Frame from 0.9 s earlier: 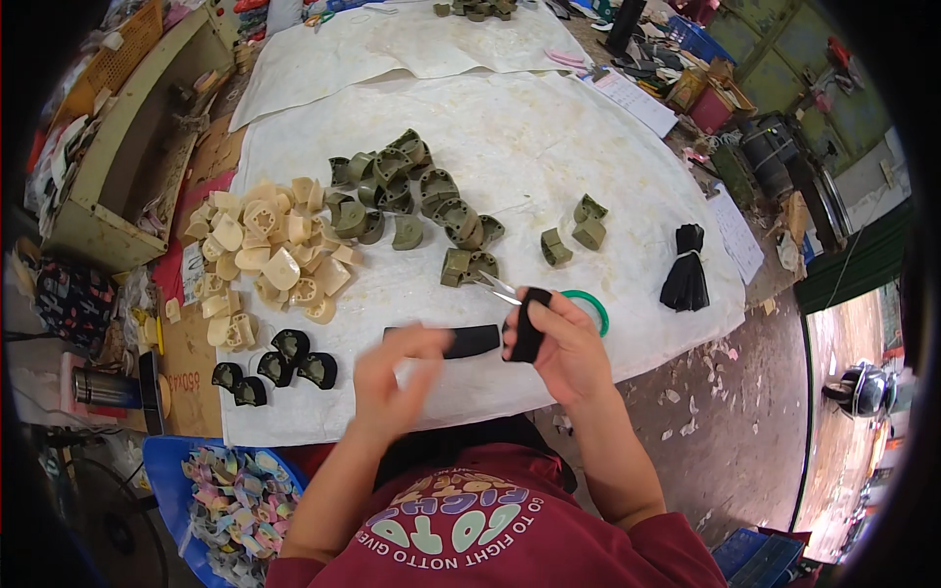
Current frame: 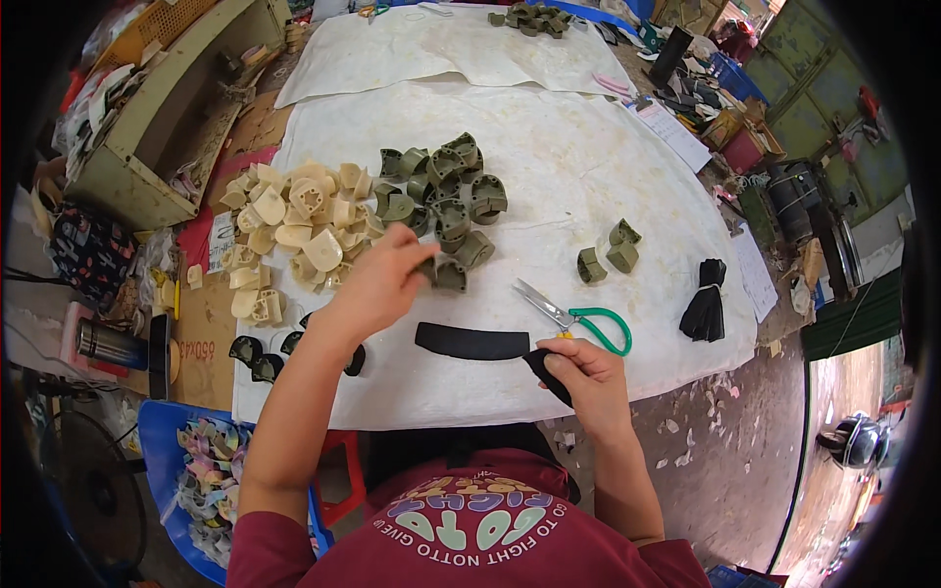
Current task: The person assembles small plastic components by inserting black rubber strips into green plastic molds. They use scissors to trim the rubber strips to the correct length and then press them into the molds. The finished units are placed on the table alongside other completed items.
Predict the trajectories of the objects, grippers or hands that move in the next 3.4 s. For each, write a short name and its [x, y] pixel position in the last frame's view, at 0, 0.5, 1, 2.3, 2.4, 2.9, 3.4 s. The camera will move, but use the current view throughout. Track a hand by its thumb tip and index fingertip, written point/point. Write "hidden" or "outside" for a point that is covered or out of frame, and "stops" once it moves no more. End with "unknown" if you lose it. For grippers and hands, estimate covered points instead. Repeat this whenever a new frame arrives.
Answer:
black rubber strip: [550, 375] [509, 327] [454, 370] [486, 349] [504, 352] [520, 346] [517, 345]
green plastic mold: [428, 269] [421, 282] [435, 349] [444, 363] [445, 371] [474, 387] [463, 371]
left hand: [416, 277]/[434, 245] [430, 296]/[428, 251] [420, 357]/[422, 305] [460, 385]/[418, 306] [461, 393]/[419, 313] [483, 416]/[453, 323] [473, 400]/[451, 348]
right hand: [549, 358]/[542, 344] [512, 329]/[505, 312] [463, 368]/[454, 309] [471, 406]/[453, 370] [491, 385]/[469, 350] [502, 376]/[491, 359] [491, 359]/[499, 330]

